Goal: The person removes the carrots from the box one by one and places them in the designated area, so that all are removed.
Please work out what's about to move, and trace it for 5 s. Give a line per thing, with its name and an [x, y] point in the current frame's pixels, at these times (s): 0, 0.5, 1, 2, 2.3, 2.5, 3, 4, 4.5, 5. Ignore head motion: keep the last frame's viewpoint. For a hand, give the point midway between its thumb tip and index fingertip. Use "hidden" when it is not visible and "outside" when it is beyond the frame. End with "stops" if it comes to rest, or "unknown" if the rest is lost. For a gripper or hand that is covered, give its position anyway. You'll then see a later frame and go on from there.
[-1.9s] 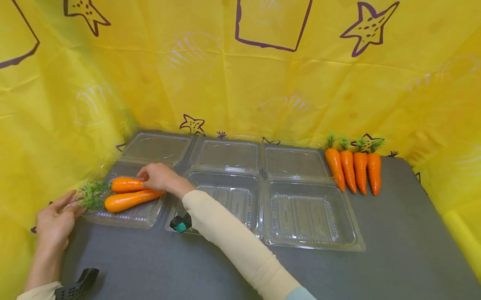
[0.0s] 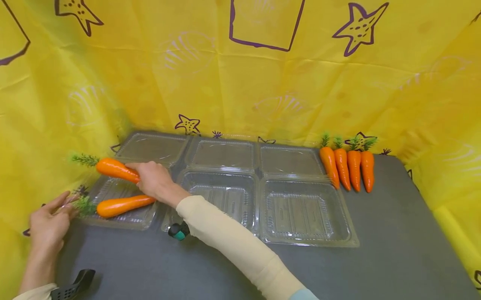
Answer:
orange carrot with green top: [118, 169] [122, 158] [131, 151] [155, 149] [170, 139] [180, 134] [201, 122] [261, 121] [283, 129] [304, 135]
right hand: [125, 174] [130, 166] [139, 157] [165, 156] [178, 147] [187, 141] [207, 131] [266, 129] [288, 136] [310, 140]

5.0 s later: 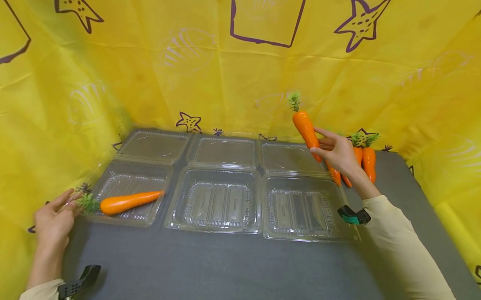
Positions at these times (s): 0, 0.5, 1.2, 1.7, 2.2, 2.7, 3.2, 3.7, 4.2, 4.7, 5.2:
orange carrot with green top: [306, 132] [337, 133] [365, 145] [383, 153] [386, 161] [380, 163] stops
right hand: [312, 137] [341, 138] [369, 151] [387, 161] [390, 169] [386, 171] [388, 168] [391, 154] [377, 142] [356, 136] [340, 132]

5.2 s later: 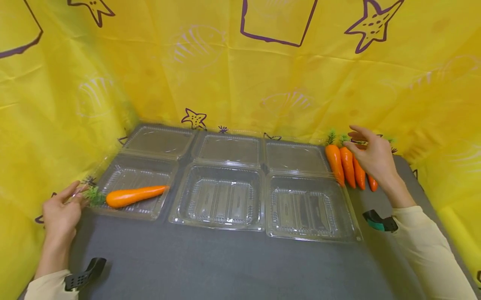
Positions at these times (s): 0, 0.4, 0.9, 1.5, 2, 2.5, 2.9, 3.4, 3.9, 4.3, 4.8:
right hand: [347, 133] [324, 128] [295, 120] [258, 125] [228, 133] [203, 135] [181, 140] [160, 154] [136, 169] [131, 189] [136, 197]

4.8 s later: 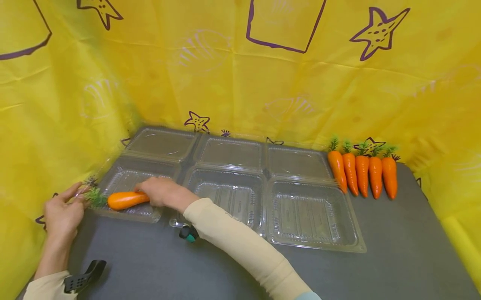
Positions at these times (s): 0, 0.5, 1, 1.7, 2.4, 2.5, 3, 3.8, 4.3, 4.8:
orange carrot with green top: [133, 198] [132, 198] [133, 185] [129, 171] [141, 167] [142, 167] [151, 169] [185, 156] [207, 151] [224, 149]
right hand: [138, 198] [135, 197] [136, 187] [138, 176] [154, 171] [155, 171] [163, 173] [196, 162] [216, 158] [232, 155]

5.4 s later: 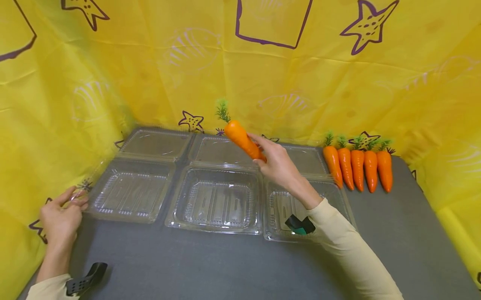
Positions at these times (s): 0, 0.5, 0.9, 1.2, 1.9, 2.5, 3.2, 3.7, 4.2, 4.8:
orange carrot with green top: [243, 140] [261, 138] [282, 136] [291, 137] [319, 143] [341, 148] [371, 156] [393, 157] [404, 166] hidden
right hand: [248, 147] [266, 146] [285, 144] [294, 143] [323, 149] [344, 154] [374, 161] [395, 165] [406, 173] unknown

